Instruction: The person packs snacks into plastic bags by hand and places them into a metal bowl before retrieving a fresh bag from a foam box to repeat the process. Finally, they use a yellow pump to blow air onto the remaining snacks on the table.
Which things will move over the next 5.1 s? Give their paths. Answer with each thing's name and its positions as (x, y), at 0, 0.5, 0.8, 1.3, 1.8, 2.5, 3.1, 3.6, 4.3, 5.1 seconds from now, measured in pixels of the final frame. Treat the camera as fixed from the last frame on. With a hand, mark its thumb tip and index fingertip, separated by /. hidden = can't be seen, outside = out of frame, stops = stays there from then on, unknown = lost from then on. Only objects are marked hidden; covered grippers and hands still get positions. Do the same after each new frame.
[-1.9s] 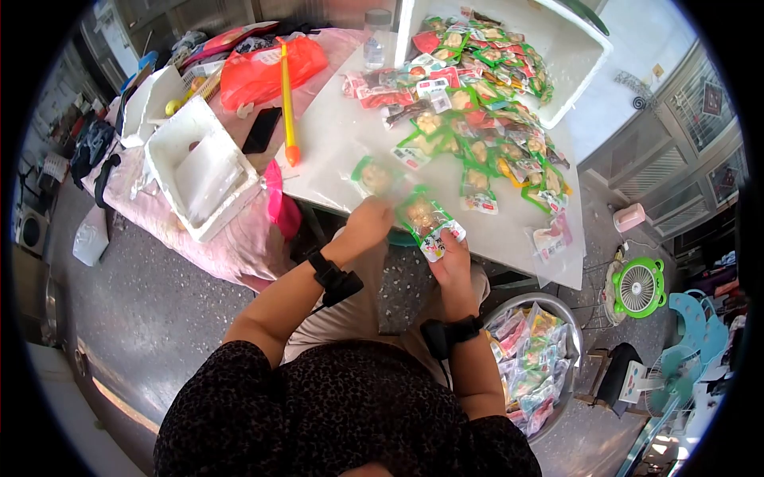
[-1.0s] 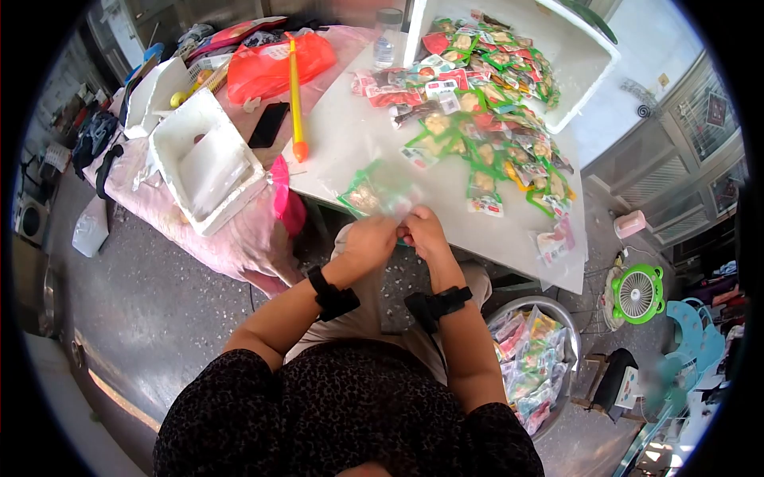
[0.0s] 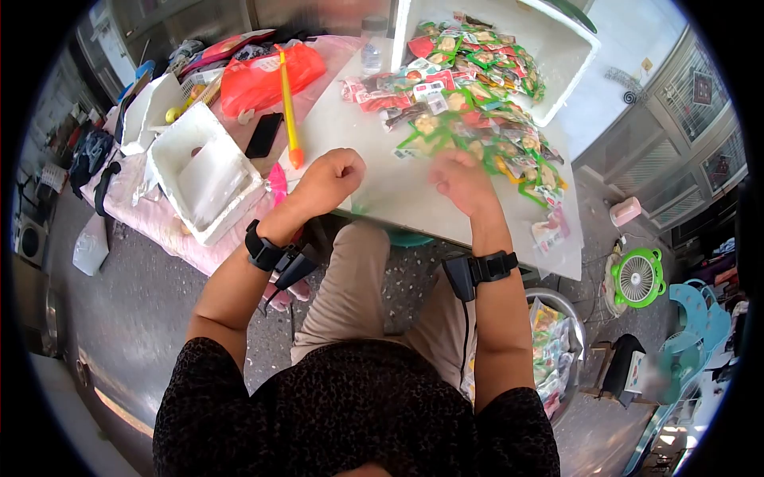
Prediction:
clear plastic zip bag: (372, 191) (440, 276) (468, 310) (538, 349) (569, 367) hidden hidden hidden hidden hidden
green snack packet: (393, 234) (435, 280) (464, 313) (536, 350) (567, 368) hidden hidden hidden hidden hidden
clear plastic zip bag: hidden hidden hidden hidden hidden hidden hidden (206, 166) (363, 186) (364, 184)
left hand: (358, 175)/(357, 174) (423, 260)/(431, 257) (419, 267)/(426, 259) (366, 249)/(370, 243) (368, 247)/(372, 241) (297, 212)/(295, 205) (210, 190)/(209, 192) (209, 164)/(207, 171) (396, 206)/(391, 209) (400, 210)/(400, 202)
right hand: (438, 162)/(435, 157) (454, 280)/(459, 267) (496, 311)/(497, 306) (546, 355)/(545, 356) (584, 373)/(584, 376) (501, 287)/(504, 280) (458, 284)/(460, 276) (459, 284)/(460, 276) (397, 195)/(396, 200) (486, 207)/(504, 190)

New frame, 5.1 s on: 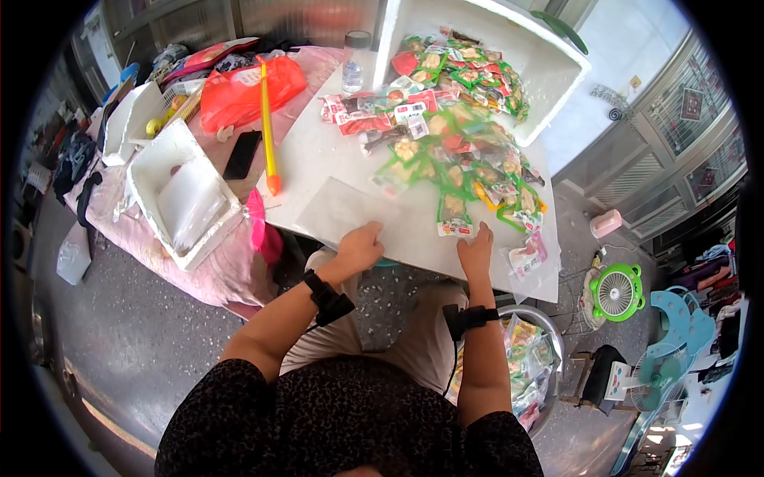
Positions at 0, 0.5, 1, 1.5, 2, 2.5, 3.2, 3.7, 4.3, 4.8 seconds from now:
clear plastic zip bag: (341, 215) (341, 218) (359, 219) (365, 219) (378, 214) (388, 213) (398, 216) (398, 216) (398, 216) (383, 218)
green snack packet: (454, 215) (446, 207) (430, 244) (417, 257) (401, 235) (394, 215) stops
green snack packet: (406, 149) (406, 149) (406, 149) (406, 149) (406, 149) (406, 149) (406, 149) (407, 158) (408, 250) (446, 272)
left hand: (377, 242)/(377, 233) (378, 240)/(379, 234) (390, 238)/(390, 235) (394, 240)/(395, 239) (397, 247)/(398, 243) (405, 248)/(411, 241) (419, 174)/(419, 154) (407, 151)/(404, 143) (394, 229)/(393, 228) (396, 254)/(391, 244)
right hand: (463, 237)/(482, 220) (454, 216)/(454, 214) (448, 248)/(446, 241) (431, 254)/(427, 247) (415, 244)/(413, 237) (410, 233)/(409, 228) (448, 241)/(451, 233) (449, 241)/(452, 233) (434, 267)/(438, 248) (459, 285)/(456, 276)

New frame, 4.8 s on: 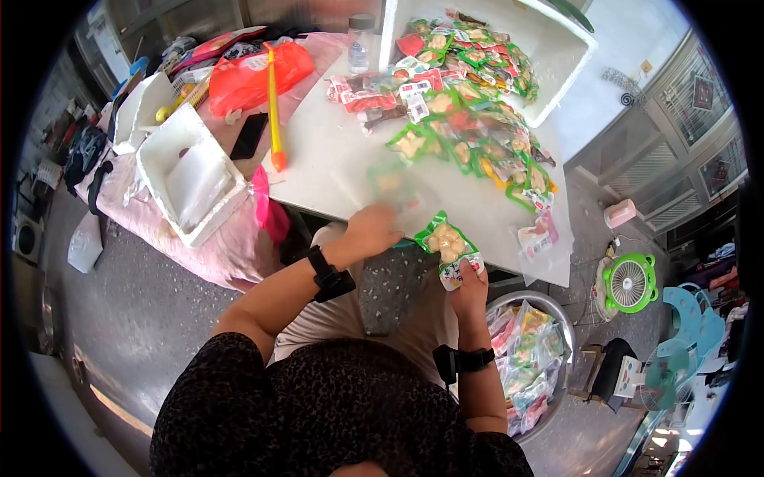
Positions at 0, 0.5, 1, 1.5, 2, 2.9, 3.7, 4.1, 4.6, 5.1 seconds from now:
clear plastic zip bag: (382, 187) (371, 188) (375, 193) (375, 202) (367, 204) (411, 282) (456, 301) (443, 290) (426, 302) (427, 301)
green snack packet: (390, 185) (390, 185) (390, 185) (382, 196) (375, 198) hidden hidden hidden hidden hidden
green snack packet: (451, 249) (436, 233) (424, 226) (376, 210) (362, 202) (404, 285) (419, 292) (427, 296) (415, 305) (419, 304)
left hand: (398, 226)/(393, 217) (397, 223)/(398, 219) (406, 231)/(403, 229) (396, 245)/(394, 243) (384, 256)/(391, 239) (391, 260)/(403, 256) (416, 288)/(417, 285) (408, 269)/(406, 272) (413, 281)/(409, 280) (419, 273)/(418, 273)
right hand: (464, 261)/(461, 251) (451, 242)/(450, 232) (433, 224)/(429, 213) (413, 234)/(409, 231) (418, 238)/(416, 234) (423, 273)/(425, 256) (476, 311)/(480, 288) (478, 298)/(482, 280) (459, 305)/(450, 294) (454, 301)/(449, 296)

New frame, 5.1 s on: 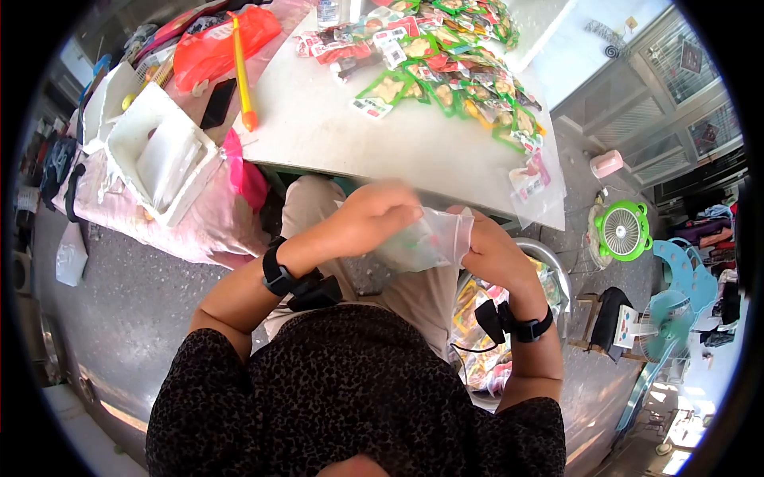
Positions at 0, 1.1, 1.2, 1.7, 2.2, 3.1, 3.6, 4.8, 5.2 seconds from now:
clear plastic zip bag: (427, 240) (493, 274) (506, 283) (551, 360) (520, 388) hidden hidden hidden hidden
green snack packet: (418, 244) (483, 282) (494, 288) (548, 361) (517, 388) hidden hidden hidden hidden
left hand: (413, 212)/(412, 213) (353, 211)/(355, 209) (333, 206)/(334, 202) (320, 202)/(325, 197) (324, 203)/(327, 198) (208, 172)/(203, 160) (168, 177)/(164, 180) (171, 171)/(168, 175) (151, 179)/(151, 183)
right hand: (455, 242)/(449, 236) (521, 282)/(523, 269) (540, 295)/(541, 287) (561, 362)/(563, 361) (539, 397)/(539, 396) (482, 244)/(484, 239) (439, 232)/(440, 225) stops

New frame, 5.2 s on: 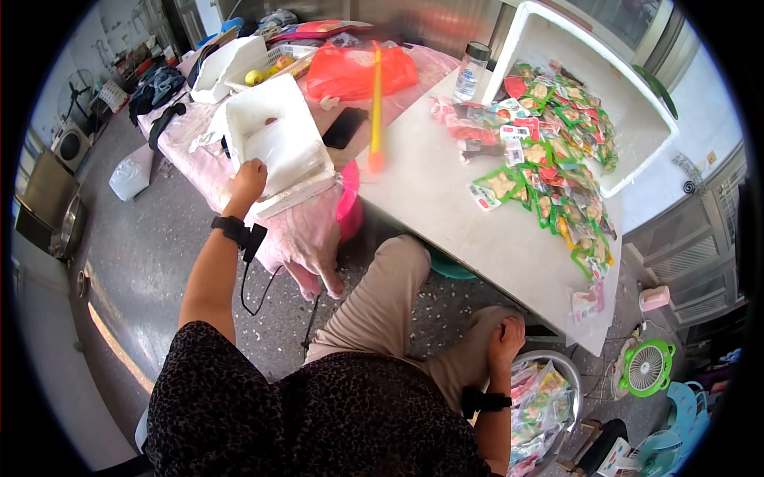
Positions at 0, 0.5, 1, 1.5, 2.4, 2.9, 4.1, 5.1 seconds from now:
clear plastic zip bag: (275, 159) (373, 166) (430, 218) (428, 205) (444, 211) (447, 212) (466, 213) (463, 212)
green snack packet with white label: (497, 187) (497, 187) (497, 187) (498, 186) (503, 265) (491, 255) (468, 210) (468, 211)
left hand: (263, 166)/(260, 169) (405, 198)/(391, 197) (459, 234)/(455, 237) (454, 230)/(448, 228) (473, 245)/(473, 237) (474, 249)/(478, 245) stops
right hand: (501, 328)/(504, 322) (506, 286)/(509, 280) (479, 226)/(474, 228) (497, 197)/(514, 193) (520, 267)/(519, 257) (515, 248)/(511, 243) (510, 246)/(509, 241) (623, 269)/(620, 271)

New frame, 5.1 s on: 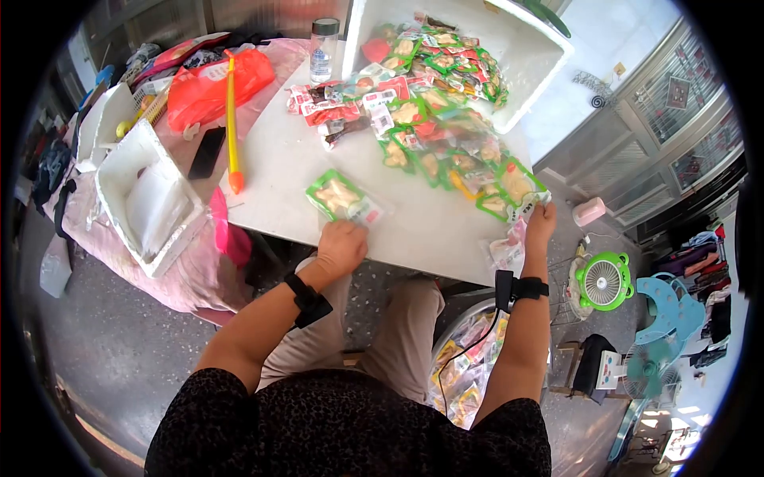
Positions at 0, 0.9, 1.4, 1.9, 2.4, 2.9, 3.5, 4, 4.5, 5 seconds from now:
clear plastic zip bag: (340, 200) (340, 200) (327, 207) (328, 207) stops
green snack packet with white label: (521, 186) (397, 256) (412, 262) (410, 245) (360, 225) (328, 222) (322, 219) stops
green snack packet with white label: (498, 205) (498, 205) (498, 205) (498, 205) (498, 205) (498, 205) (496, 204) (495, 201) (462, 220) (398, 258)
left hand: (361, 241)/(364, 234) (372, 254)/(374, 230) (367, 229)/(371, 240) (363, 238)/(358, 238) (371, 245)/(366, 246) (363, 254)/(368, 236) (362, 260)/(360, 238) (362, 260)/(361, 239) (363, 260)/(361, 234) (386, 270)/(394, 258)
right hand: (538, 204)/(537, 207) (439, 279)/(445, 252) (433, 285)/(433, 270) (428, 262)/(425, 252) (386, 234)/(379, 230) (366, 232)/(361, 233) (503, 213)/(505, 206) (505, 212)/(503, 215) (485, 219)/(485, 219) (424, 270)/(417, 266)

